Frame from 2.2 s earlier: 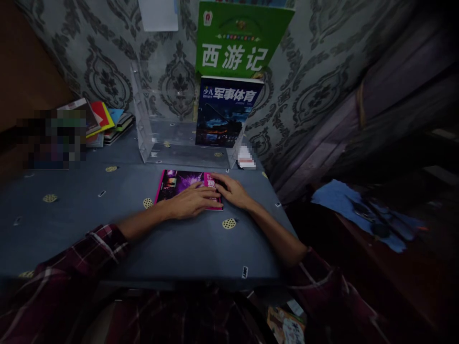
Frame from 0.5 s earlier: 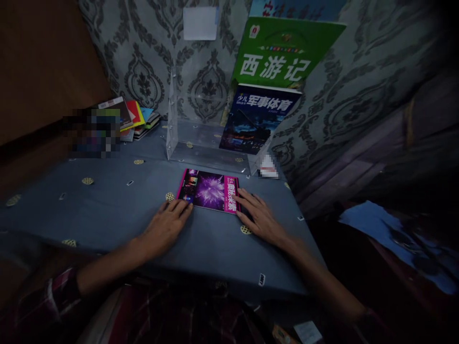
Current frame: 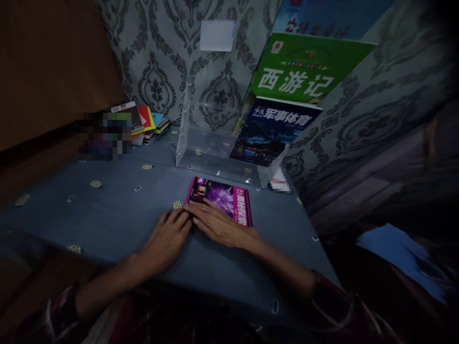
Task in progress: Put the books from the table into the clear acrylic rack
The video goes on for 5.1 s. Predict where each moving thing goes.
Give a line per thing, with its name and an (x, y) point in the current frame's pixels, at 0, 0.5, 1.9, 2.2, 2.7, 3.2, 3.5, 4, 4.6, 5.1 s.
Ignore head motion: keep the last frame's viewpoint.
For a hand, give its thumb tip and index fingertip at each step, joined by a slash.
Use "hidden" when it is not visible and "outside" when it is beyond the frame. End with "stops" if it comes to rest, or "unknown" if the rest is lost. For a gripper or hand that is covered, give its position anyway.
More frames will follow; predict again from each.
pink and purple book: (219, 201) (218, 204) (230, 193) (249, 185) (241, 181) (240, 180) (240, 177) (242, 176) stops
right hand: (193, 221)/(179, 208) (196, 190)/(188, 183) (254, 199)/(250, 194) (273, 188)/(262, 190) (261, 184)/(251, 187) (256, 191)/(249, 193) (259, 190)/(254, 187) (262, 189)/(255, 186) stops

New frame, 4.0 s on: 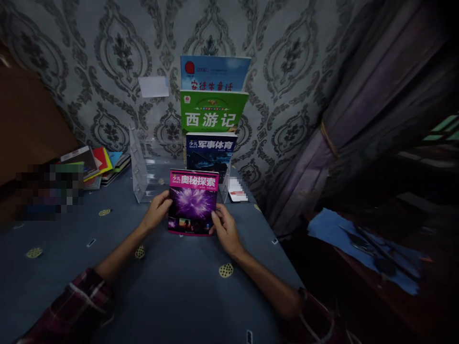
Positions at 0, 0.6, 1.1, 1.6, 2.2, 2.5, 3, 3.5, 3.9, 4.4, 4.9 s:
pink and purple book: (193, 203) (192, 205) (194, 203) (194, 204) (194, 202) (197, 202) (204, 198) (202, 203) (205, 190) (208, 153) (208, 151)
left hand: (174, 201)/(176, 202) (173, 203)/(178, 200) (175, 203)/(181, 197) (180, 208)/(181, 193) (181, 207)/(182, 196) (182, 208)/(183, 196) (188, 201)/(190, 192) (188, 208)/(190, 198) (190, 194)/(190, 188) unknown
right hand: (211, 211)/(208, 208) (210, 210)/(208, 209) (211, 210)/(210, 210) (212, 211)/(209, 210) (213, 210)/(208, 206) (214, 210)/(209, 207) (219, 201)/(220, 200) (219, 206)/(215, 204) (221, 192)/(219, 194) (224, 158)/(222, 162) (226, 155)/(222, 155)

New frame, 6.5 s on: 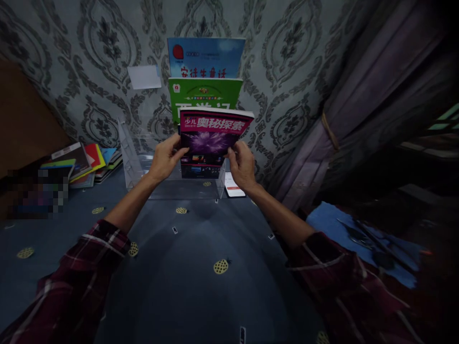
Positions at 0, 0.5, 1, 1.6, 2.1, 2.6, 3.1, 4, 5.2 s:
pink and purple book: (210, 139) (204, 150) (203, 153) (204, 153) (203, 152) (203, 154) stops
blue Earth book with black back cover: (39, 191) (39, 191) (39, 191) (39, 191) (39, 191) (39, 191) (39, 191) (39, 191) (44, 201)
left hand: (189, 147)/(187, 147) (185, 157)/(182, 156) (185, 165)/(179, 162) (185, 165)/(181, 164) (184, 166)/(181, 164) (183, 169)/(182, 162) (101, 183)/(104, 174) (47, 210)/(46, 203) (56, 217)/(59, 209)
right hand: (229, 148)/(226, 153) (224, 158)/(223, 156) (222, 164)/(219, 154) (221, 163)/(218, 156) (222, 163)/(218, 156) (221, 164)/(218, 156) (213, 197)/(211, 191) (205, 213)/(200, 215) (204, 214)/(201, 216)

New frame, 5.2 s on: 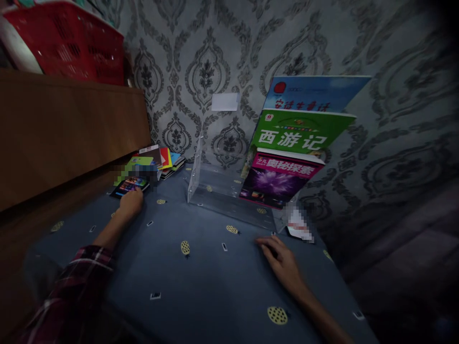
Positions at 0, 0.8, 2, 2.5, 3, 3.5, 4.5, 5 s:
blue Earth book with black back cover: (133, 183) (128, 175) (145, 164) (144, 167) (140, 171) (135, 176) stops
lime green book: (139, 166) (139, 166) hidden hidden hidden (135, 175) hidden hidden
left hand: (136, 197)/(137, 191) (138, 186)/(132, 176) (153, 173)/(154, 165) (166, 179)/(166, 170) unknown
right hand: (261, 244)/(254, 244) (260, 243)/(254, 243) (259, 243)/(254, 242) (260, 243)/(254, 243) (260, 243)/(255, 243) (267, 238)/(260, 235) unknown

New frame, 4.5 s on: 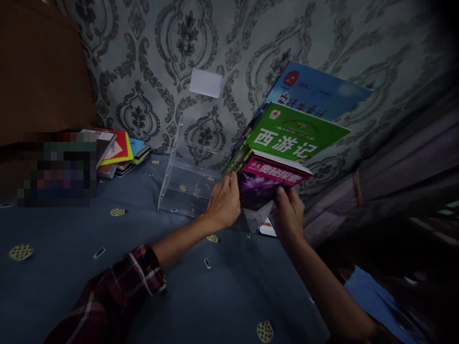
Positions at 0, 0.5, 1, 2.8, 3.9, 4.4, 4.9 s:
blue Earth book with black back cover: (59, 178) (59, 178) (60, 180) (103, 252) (197, 292) (237, 298) (233, 294)
left hand: (234, 196)/(239, 171) (176, 191)/(186, 175) (88, 200)/(62, 181) (142, 259)/(129, 258) (164, 266)/(161, 248) (191, 269)/(190, 263) (185, 260)/(192, 245)

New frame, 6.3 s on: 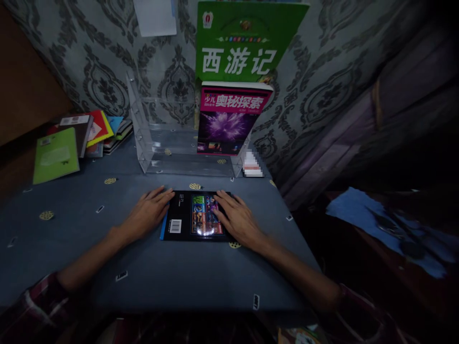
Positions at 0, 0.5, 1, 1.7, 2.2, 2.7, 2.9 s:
blue Earth book with black back cover: (199, 216) (202, 216) (198, 213) (201, 188) (195, 216) stops
left hand: (168, 204)/(175, 194) (177, 209)/(182, 203) (200, 238)/(208, 222) (176, 184)/(174, 193) (177, 202)/(169, 211) (177, 192)/(181, 190) (176, 193)/(181, 187)
right hand: (215, 209)/(211, 197) (221, 208)/(219, 195) (220, 209)/(217, 195) (226, 197)/(219, 188) (210, 205)/(214, 204) (189, 201)/(180, 189) (181, 200)/(176, 188)

